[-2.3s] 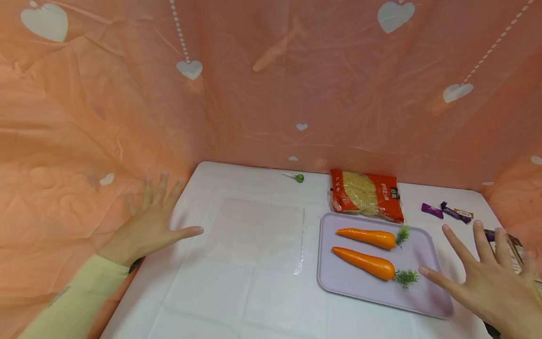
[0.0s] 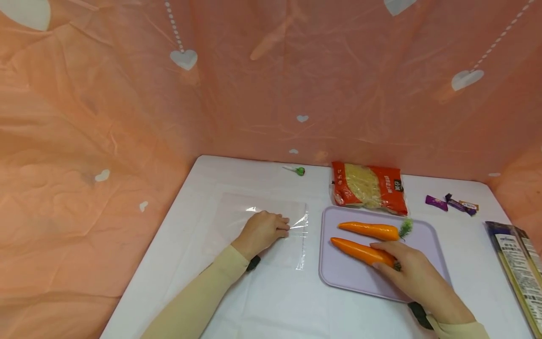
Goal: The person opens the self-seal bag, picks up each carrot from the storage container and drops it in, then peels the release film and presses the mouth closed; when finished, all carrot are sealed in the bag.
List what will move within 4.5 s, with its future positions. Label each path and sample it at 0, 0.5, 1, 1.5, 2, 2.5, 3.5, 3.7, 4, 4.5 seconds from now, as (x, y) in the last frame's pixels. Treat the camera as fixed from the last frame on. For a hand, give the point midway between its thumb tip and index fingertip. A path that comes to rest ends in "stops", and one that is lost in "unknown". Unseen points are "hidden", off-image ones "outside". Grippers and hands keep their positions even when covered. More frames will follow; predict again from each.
orange carrot with green top: (367, 254) (344, 245) (335, 241) (336, 241) (334, 240) (330, 238) (330, 234) (331, 234) (327, 234) (325, 231)
right hand: (367, 257) (344, 245) (333, 241) (334, 241) (333, 240) (329, 240) (332, 235) (331, 235) (327, 234) (326, 233)

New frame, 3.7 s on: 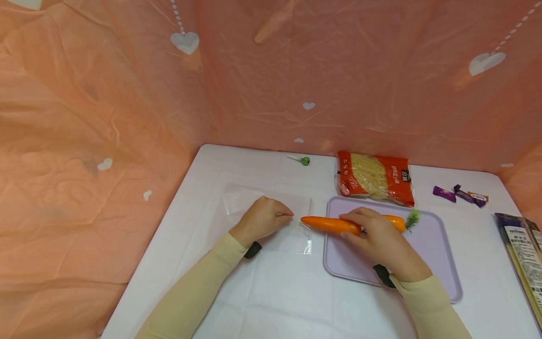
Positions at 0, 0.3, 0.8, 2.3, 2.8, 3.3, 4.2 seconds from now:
orange carrot with green top: (336, 226) (332, 226) (330, 223) (330, 223) (320, 221) (305, 221) (298, 226)
left hand: (289, 218) (289, 218) (288, 215) (284, 209) stops
right hand: (337, 227) (332, 226) (332, 225) (336, 225) (325, 224) (311, 221) (304, 229)

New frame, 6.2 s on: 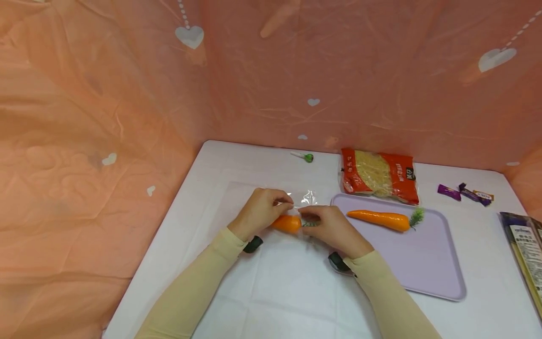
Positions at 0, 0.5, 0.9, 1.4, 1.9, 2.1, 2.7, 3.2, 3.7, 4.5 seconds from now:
orange carrot with green top: (385, 219) (385, 219) (386, 219) (388, 219) (383, 217) (377, 215) (341, 208) (323, 206) (307, 207) (301, 212)
right hand: (295, 222) (360, 210) (392, 216) (395, 220) (389, 220) (383, 218) (348, 210) (328, 209) (309, 209) (301, 213)

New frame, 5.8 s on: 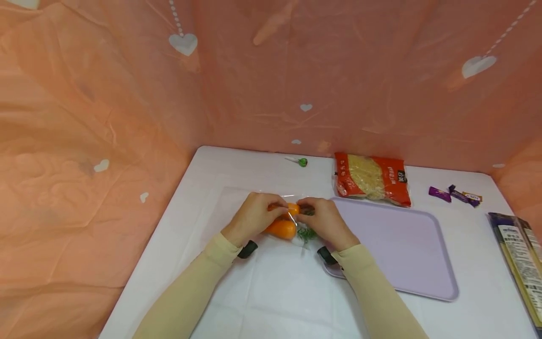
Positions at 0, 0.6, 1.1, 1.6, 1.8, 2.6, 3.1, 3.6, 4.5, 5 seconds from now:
orange carrot with green top: (280, 229) (280, 229) (280, 229) (280, 229) (280, 229) (289, 219) (300, 211) (307, 206) (307, 206) (308, 199)
orange carrot with green top: (291, 209) (286, 211) (286, 211) (286, 211) (286, 211) (279, 204) (282, 206) (288, 204) (284, 205) (286, 198)
clear self-seal plastic bag: (258, 220) (258, 222) (260, 225) (261, 224) (261, 225) (276, 223) (289, 223) (295, 216) (294, 214) (296, 205)
left hand: (285, 209) (286, 213) (288, 196) (296, 198) (297, 199) (272, 179) (263, 175) (264, 174) (261, 175) (257, 171)
right hand: (291, 211) (296, 235) (278, 283) (289, 266) (289, 266) (320, 209) (328, 187) (334, 179) (327, 186) (329, 179)

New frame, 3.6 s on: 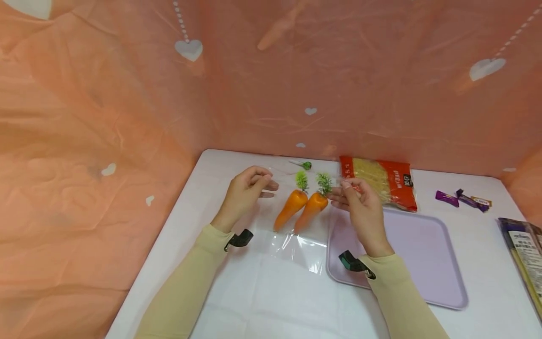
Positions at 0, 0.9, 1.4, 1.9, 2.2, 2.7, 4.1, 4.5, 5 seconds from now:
orange carrot with green top: (311, 210) (310, 210) (312, 203) (303, 214) (303, 216) (300, 213) (286, 214) stops
orange carrot with green top: (291, 207) (288, 208) (290, 201) (277, 211) (276, 214) (270, 212) (259, 220) stops
clear self-seal plastic bag: (299, 219) (298, 217) (299, 208) (291, 199) (291, 198) (289, 196) (280, 200) stops
left hand: (269, 177) (265, 178) (261, 174) (250, 169) (253, 169) (252, 164) (277, 166) (280, 168) (282, 169)
right hand: (338, 183) (331, 189) (333, 182) (336, 174) (339, 176) (345, 170) (280, 159) (283, 161) (287, 162)

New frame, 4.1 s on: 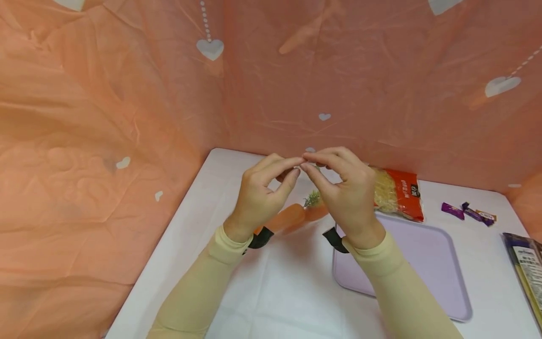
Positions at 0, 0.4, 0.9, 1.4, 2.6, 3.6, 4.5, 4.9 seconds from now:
orange carrot with green top: (315, 213) (315, 212) (312, 210) (311, 210) (312, 220) stops
thin translucent release film strip: hidden hidden hidden hidden hidden hidden (318, 167) (332, 166)
right hand: (301, 160) (304, 163) (308, 164) (306, 166) (328, 162) (308, 167) (324, 161) (352, 160)

